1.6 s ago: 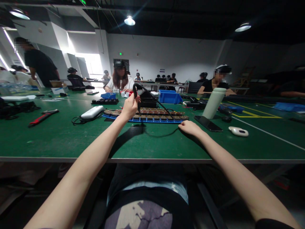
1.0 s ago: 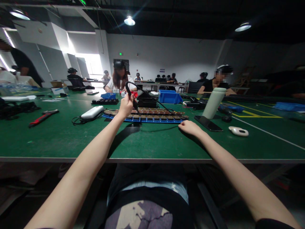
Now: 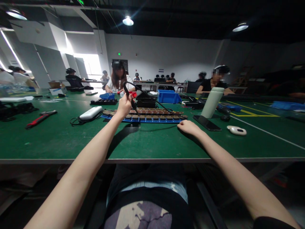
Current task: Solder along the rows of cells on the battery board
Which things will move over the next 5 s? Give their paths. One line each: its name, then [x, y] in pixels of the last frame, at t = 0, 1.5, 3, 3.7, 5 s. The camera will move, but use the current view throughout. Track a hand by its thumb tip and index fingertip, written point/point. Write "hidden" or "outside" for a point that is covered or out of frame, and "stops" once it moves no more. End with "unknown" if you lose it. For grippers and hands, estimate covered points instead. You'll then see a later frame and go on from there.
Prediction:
black corded soldering iron: [131, 99] [135, 99] [137, 100] stops
left hand: [132, 94]/[133, 98] [136, 94]/[138, 98] [140, 97]/[140, 102] [141, 98]/[141, 102] [143, 98]/[142, 103]

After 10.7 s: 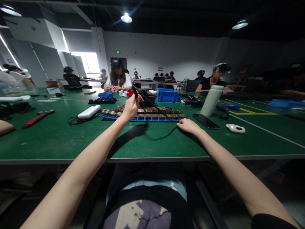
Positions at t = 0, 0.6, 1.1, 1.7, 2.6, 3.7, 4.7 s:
black corded soldering iron: [138, 99] [141, 102] [141, 103] [142, 103] [144, 105] [155, 104] [168, 108]
left hand: [141, 95]/[142, 100] [143, 96]/[145, 101] [145, 98]/[145, 103] [145, 98]/[146, 103] [147, 101]/[148, 104] [159, 102]/[158, 104] [151, 127]/[143, 130]
right hand: [178, 124]/[179, 128] [178, 124]/[179, 128] [178, 124]/[179, 128] [177, 124]/[179, 128] [169, 111]/[170, 113] [154, 108]/[153, 107] [167, 104]/[166, 108]

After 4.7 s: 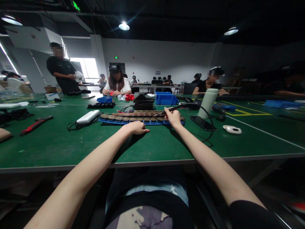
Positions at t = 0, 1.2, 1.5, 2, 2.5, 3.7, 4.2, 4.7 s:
right hand: [164, 108]/[164, 111] [166, 109]/[165, 113] [166, 109]/[166, 114] [166, 109]/[166, 115] [166, 110]/[166, 114] [170, 111]/[169, 114] stops

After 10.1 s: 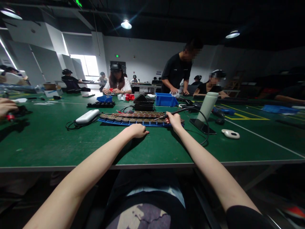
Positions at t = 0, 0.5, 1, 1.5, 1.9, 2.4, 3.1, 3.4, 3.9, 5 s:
black corded soldering iron: [166, 116] [166, 115] [166, 116] [166, 115] [174, 112] [173, 114] stops
right hand: [167, 112]/[166, 116] [167, 112]/[166, 116] [167, 112]/[166, 117] [168, 111]/[167, 115] [176, 109]/[175, 113] [174, 110]/[173, 114] stops

